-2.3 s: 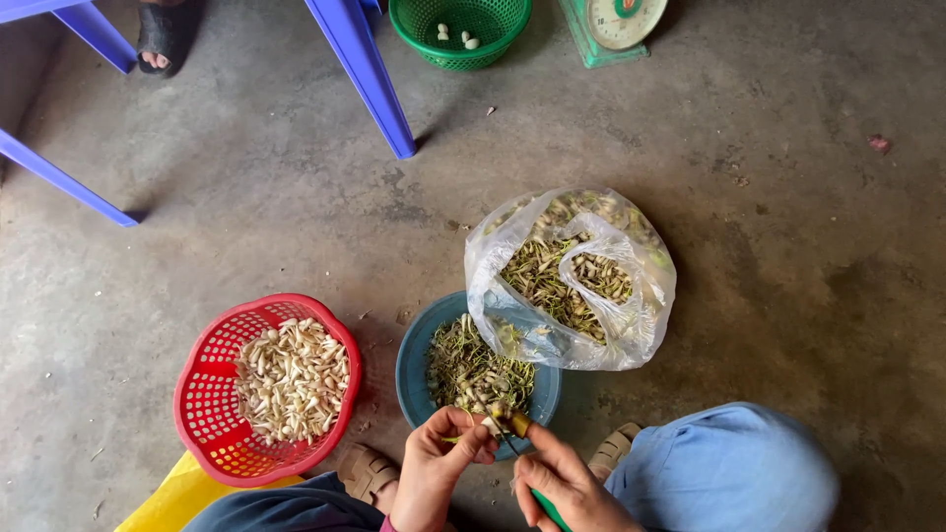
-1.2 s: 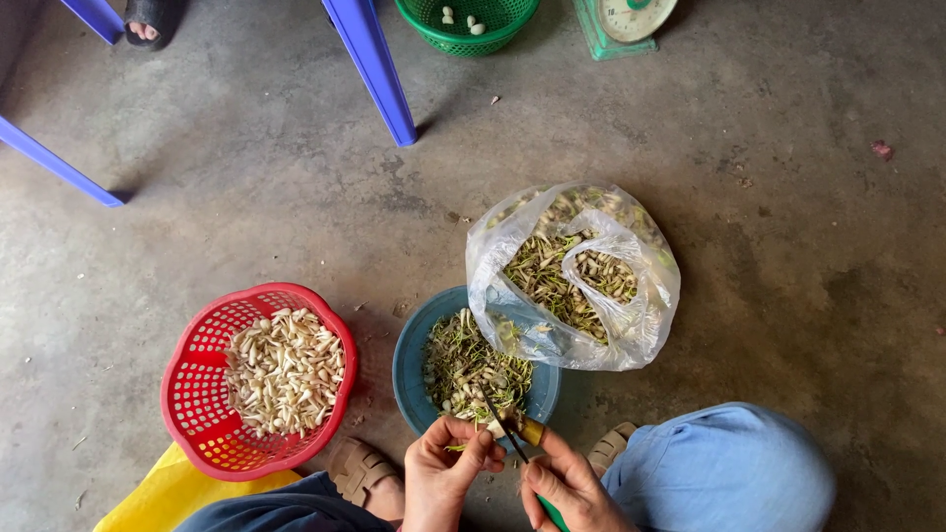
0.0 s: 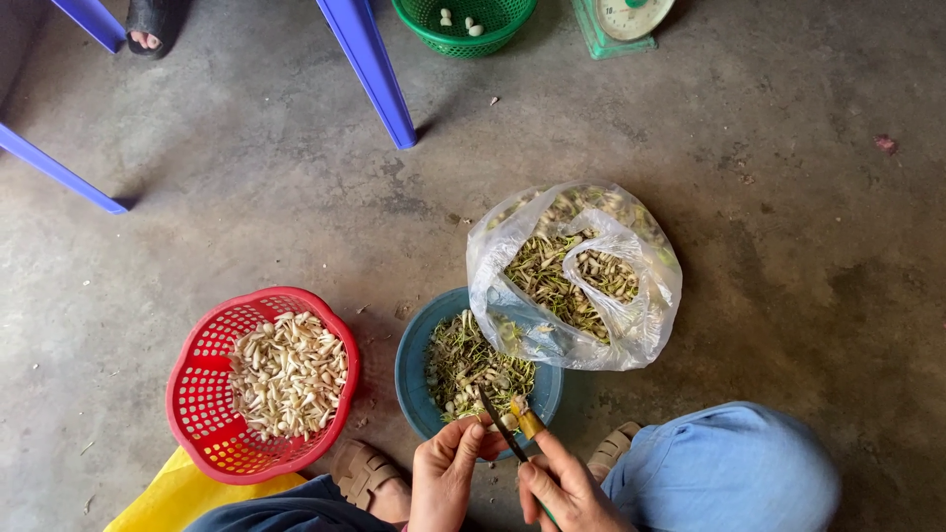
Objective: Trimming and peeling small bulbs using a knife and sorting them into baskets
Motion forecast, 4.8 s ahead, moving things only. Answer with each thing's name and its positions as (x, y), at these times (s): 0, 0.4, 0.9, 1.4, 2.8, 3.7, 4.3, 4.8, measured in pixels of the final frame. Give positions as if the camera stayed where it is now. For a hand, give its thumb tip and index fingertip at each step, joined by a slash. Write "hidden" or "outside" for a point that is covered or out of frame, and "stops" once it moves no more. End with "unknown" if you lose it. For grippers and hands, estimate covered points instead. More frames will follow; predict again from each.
green-handled knife: (522, 457) (539, 473) (510, 460) (512, 458) (532, 474) (510, 463) (524, 470) (524, 441)
left hand: (478, 433)/(490, 421) (480, 433)/(492, 422) (467, 426)/(494, 422) (473, 430)/(489, 424) (479, 437)/(481, 417) (477, 438)/(475, 423) (490, 432)/(490, 425) (428, 434)/(435, 416)
right hand: (526, 472)/(515, 423) (532, 459)/(514, 415) (518, 475)/(521, 420) (513, 475)/(505, 426) (531, 462)/(513, 419) (517, 478)/(512, 422) (522, 466)/(508, 427) (525, 450)/(518, 416)

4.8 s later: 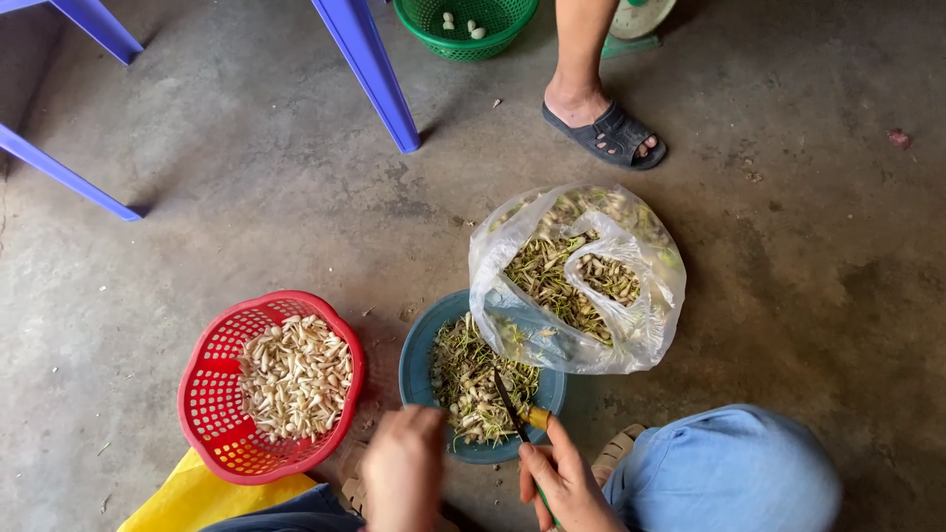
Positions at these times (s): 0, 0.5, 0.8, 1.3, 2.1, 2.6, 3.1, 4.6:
green-handled knife: (526, 440) (533, 430) (554, 454) (536, 476) (533, 471) (530, 465) (536, 478) (544, 441)
small white bulb with long thin stem: hidden hidden hidden (505, 429) (490, 416) (487, 432) (497, 435) (500, 417)
left hand: (431, 433)/(438, 414) (460, 317)/(460, 320) (477, 347)/(469, 328) (503, 445)/(504, 430) (491, 424)/(494, 390) (497, 445)/(490, 431) (498, 449)/(491, 438) (443, 405)/(462, 413)
right hand: (527, 449)/(521, 416) (536, 447)/(532, 409) (553, 437)/(537, 397) (532, 465)/(512, 421) (530, 470)/(517, 411) (530, 471)/(507, 427) (534, 470)/(504, 432) (555, 450)/(529, 413)

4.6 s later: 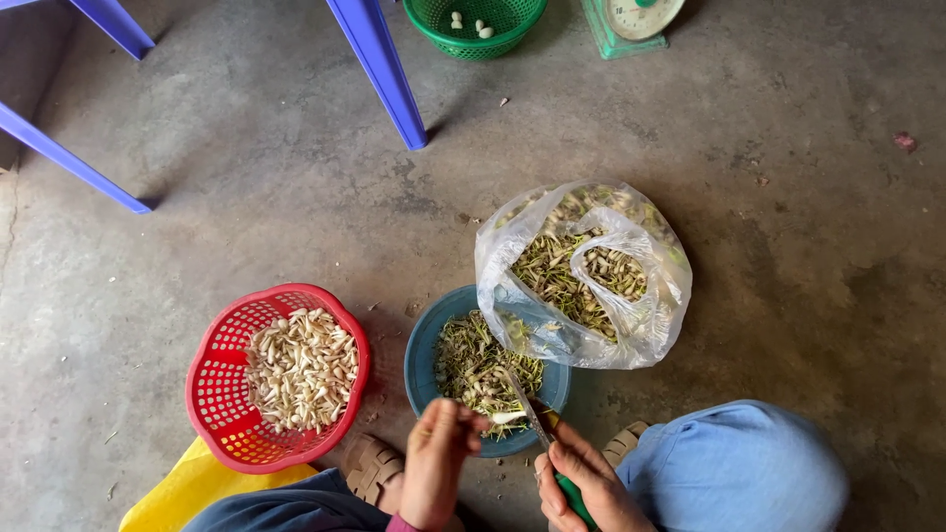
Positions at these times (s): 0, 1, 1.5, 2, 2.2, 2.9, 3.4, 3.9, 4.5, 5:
green-handled knife: (547, 443) (523, 468) (521, 472) (524, 471) (521, 471) (523, 488) (536, 466) (540, 472) (541, 468) (531, 470)
small white bulb with long thin stem: (503, 418) (489, 427) hidden hidden hidden (465, 451) (502, 428) (504, 426) (508, 432) (500, 422)
left hand: (446, 406)/(465, 415) (490, 435)/(494, 415) (497, 457)/(495, 432) (492, 460)/(494, 443) (489, 463)/(493, 448) (430, 420)/(436, 376) (502, 440)/(498, 428) (501, 442)/(495, 429) (500, 439)/(503, 431) (490, 433)/(498, 421)
right hand: (558, 452)/(532, 415) (527, 484)/(510, 436) (517, 486)/(505, 447) (522, 487)/(511, 450) (518, 489)/(512, 454) (527, 482)/(499, 447) (539, 466)/(514, 430) (540, 463)/(515, 425) (543, 456)/(518, 422) (529, 469)/(514, 419)

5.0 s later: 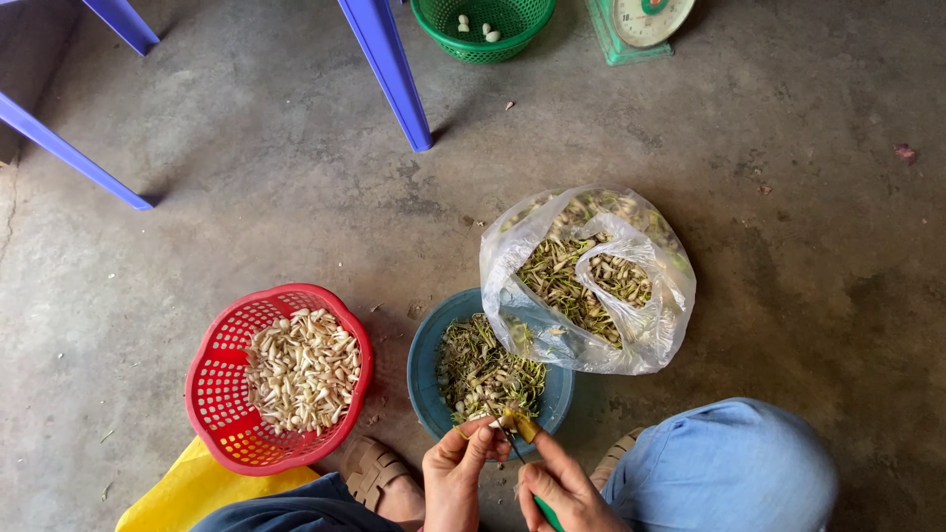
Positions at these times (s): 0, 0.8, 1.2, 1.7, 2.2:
left hand: (487, 434)/(495, 423) (487, 435)/(489, 420) (491, 439)/(492, 419) (493, 445)/(490, 415) (500, 452)/(494, 408)
right hand: (525, 473)/(511, 421) (530, 473)/(517, 421) (534, 468)/(509, 430) (529, 483)/(509, 433) (530, 482)/(509, 442)

